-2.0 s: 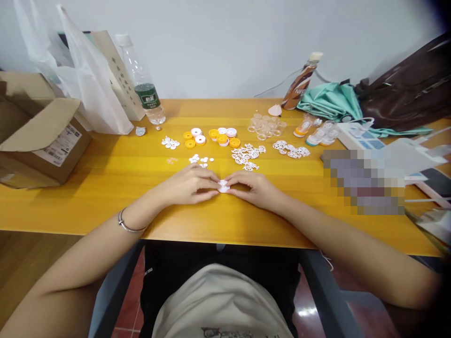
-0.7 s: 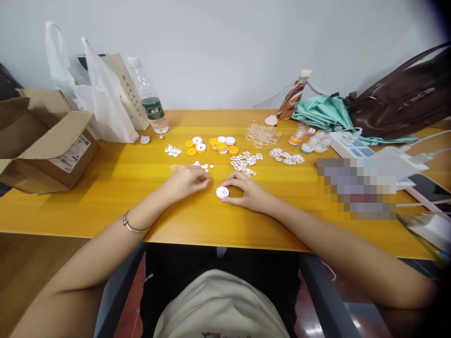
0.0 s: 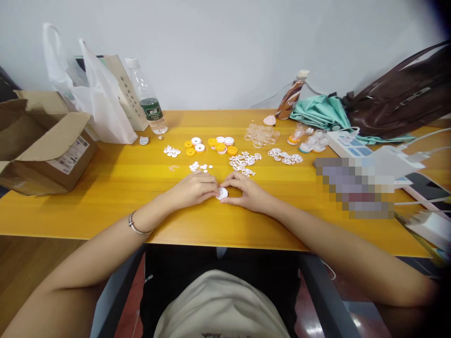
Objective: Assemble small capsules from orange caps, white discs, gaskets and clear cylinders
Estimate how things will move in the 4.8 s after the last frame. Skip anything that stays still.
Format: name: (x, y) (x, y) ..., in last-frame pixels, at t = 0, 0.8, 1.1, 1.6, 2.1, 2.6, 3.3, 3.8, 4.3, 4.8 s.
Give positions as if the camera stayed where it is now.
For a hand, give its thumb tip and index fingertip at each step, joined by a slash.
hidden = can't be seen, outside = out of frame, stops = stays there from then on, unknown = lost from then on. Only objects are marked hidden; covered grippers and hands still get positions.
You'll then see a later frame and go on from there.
white plastic disc: (223, 193) (221, 194) (220, 194) (220, 194) (220, 194) (220, 193) (220, 194) (219, 188) (222, 186) (225, 181)
small white round insert: hidden hidden hidden hidden (224, 180) (223, 189) (223, 192) (219, 204) (219, 204) (220, 196)
left hand: (218, 194)/(218, 195) (203, 169)/(205, 167) (203, 169)/(207, 169) (203, 167)/(200, 171) (224, 178)/(223, 181) (223, 202)/(221, 190) (224, 201)/(221, 191) (219, 193)/(227, 185) (223, 189)/(228, 176) (218, 229)/(218, 225)
right hand: (223, 201)/(219, 190) (222, 202)/(218, 191) (222, 203)/(217, 191) (222, 198)/(216, 185) (226, 186)/(227, 182) (224, 190)/(223, 191) (225, 192)/(224, 195) (225, 190)/(230, 185) (223, 185)/(231, 177) (226, 183)/(226, 178)

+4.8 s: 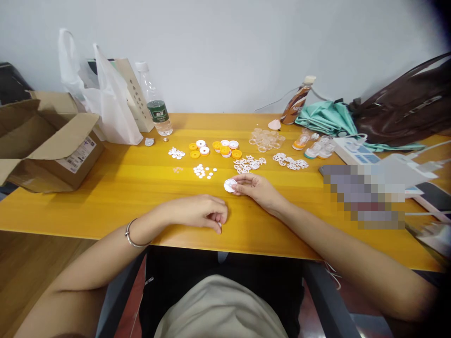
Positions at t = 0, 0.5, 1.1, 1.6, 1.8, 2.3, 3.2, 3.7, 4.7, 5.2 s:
small white round insert: (224, 200) (225, 192) (226, 187) hidden hidden hidden hidden hidden hidden hidden
left hand: (222, 233)/(222, 229) (223, 195)/(228, 196) (219, 191)/(228, 189) (223, 188)/(228, 184) (223, 188)/(229, 183) (223, 194)/(235, 188) (223, 191)/(225, 190) (226, 185)/(224, 183) (226, 192)/(225, 183) (227, 194)/(225, 184)

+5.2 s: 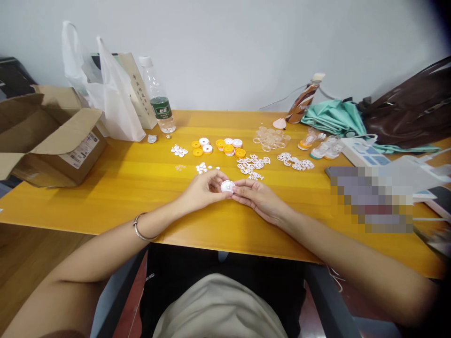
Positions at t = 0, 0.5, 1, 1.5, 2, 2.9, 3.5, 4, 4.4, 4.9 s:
white plastic disc: (228, 187) (227, 187) (230, 187) (231, 189) (230, 198) (229, 192) (230, 185) (228, 190) (229, 188) (228, 197)
left hand: (231, 193)/(228, 183) (232, 192)/(229, 185) (229, 189)/(232, 182) (228, 191)/(235, 184) (226, 199)/(227, 197) (222, 196)/(229, 197) (228, 183)/(229, 182) (230, 182)/(229, 186) (228, 182)/(230, 182) (224, 194)/(227, 193)
right hand: (233, 189)/(234, 185) (234, 190)/(233, 186) (235, 186)/(231, 184) (233, 190)/(233, 186) (229, 196)/(228, 195) (233, 194)/(231, 190) (236, 189)/(233, 183) (231, 193)/(229, 189) (235, 188)/(229, 185) (230, 195)/(226, 195)

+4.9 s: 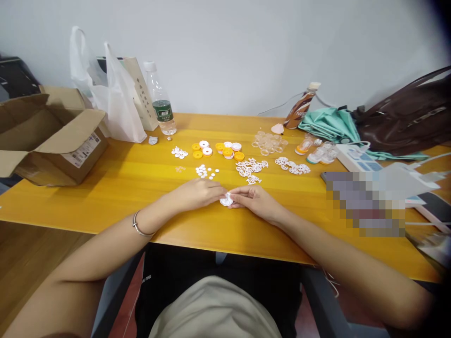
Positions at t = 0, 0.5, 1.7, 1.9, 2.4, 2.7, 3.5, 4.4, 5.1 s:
white plastic disc: (226, 199) (228, 194) (234, 181) (232, 182) (236, 183) (234, 182) (229, 187) hidden hidden
orange cap: (228, 152) (228, 152) (223, 161) (219, 176) (230, 182) (230, 182) (228, 185) (224, 193) (225, 194)
round white perforated gasket: hidden hidden hidden hidden hidden hidden hidden (290, 164) (258, 173)
left hand: (222, 196)/(226, 195) (221, 183)/(224, 182) (222, 164)/(231, 154) (216, 177)/(223, 167) (231, 189)/(231, 177) (233, 189)/(231, 178) (233, 192)/(232, 181) (230, 200)/(228, 191) (231, 193)/(232, 176)
right hand: (228, 197)/(224, 197) (231, 192)/(228, 192) (241, 181)/(239, 181) (240, 182)/(236, 181) (240, 183)/(237, 182) (238, 185)/(236, 183) (236, 186)/(235, 185) (281, 166)/(284, 165) (254, 175)/(255, 175)

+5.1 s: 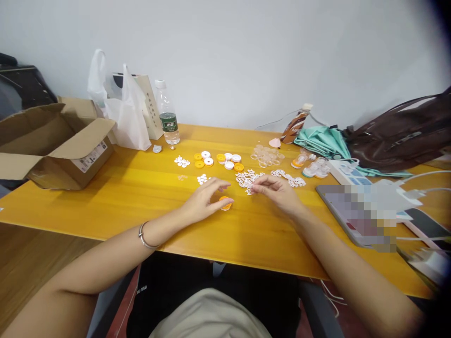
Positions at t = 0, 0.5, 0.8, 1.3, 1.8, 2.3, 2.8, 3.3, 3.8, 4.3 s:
round white perforated gasket: (256, 184) (232, 199) (225, 191) (221, 186) (213, 156) (233, 137) (228, 141) (234, 139) (235, 139) (237, 138)
white perforated plate: hidden hidden hidden (254, 184) (245, 147) (235, 134) (230, 137) (235, 137) stops
left hand: (231, 202)/(232, 186) (232, 201)/(236, 198) (227, 194)/(227, 190) (223, 189)/(232, 179) (219, 159)/(219, 151) (234, 155)/(238, 121) (234, 159)/(232, 133) (239, 150)/(239, 133) (240, 133)/(243, 130) (246, 135)/(247, 130)
right hand: (253, 186)/(254, 186) (241, 195)/(240, 196) (257, 188)/(260, 182) (257, 187)/(259, 187) (241, 154)/(243, 150) (241, 147)/(234, 141) (239, 146)/(229, 143) (240, 147)/(233, 143) (237, 149)/(231, 142) (236, 147)/(230, 143)

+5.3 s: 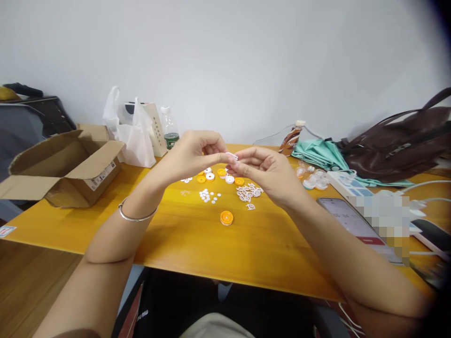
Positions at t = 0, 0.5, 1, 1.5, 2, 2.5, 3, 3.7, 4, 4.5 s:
round white perforated gasket: (233, 158) (240, 150) (234, 154) (246, 144) (250, 140) (244, 143) (237, 157) (238, 155) (239, 153) (231, 151)
white perforated plate: (233, 158) (240, 150) (234, 154) (246, 144) (251, 140) (244, 143) hidden hidden hidden hidden
white perforated plate: hidden hidden hidden (226, 140) (241, 141) (229, 147) (235, 154) (236, 152) (238, 150) (230, 148)
left hand: (235, 157)/(225, 159) (240, 196)/(241, 198) unknown
right hand: (235, 162)/(233, 159) (246, 152)/(247, 150) (241, 159)/(242, 155) (251, 150)/(254, 145) (252, 144)/(255, 144) (248, 147)/(247, 148) (240, 160)/(242, 155) (242, 156)/(242, 157) (244, 156)/(245, 157) (238, 155)/(233, 159)

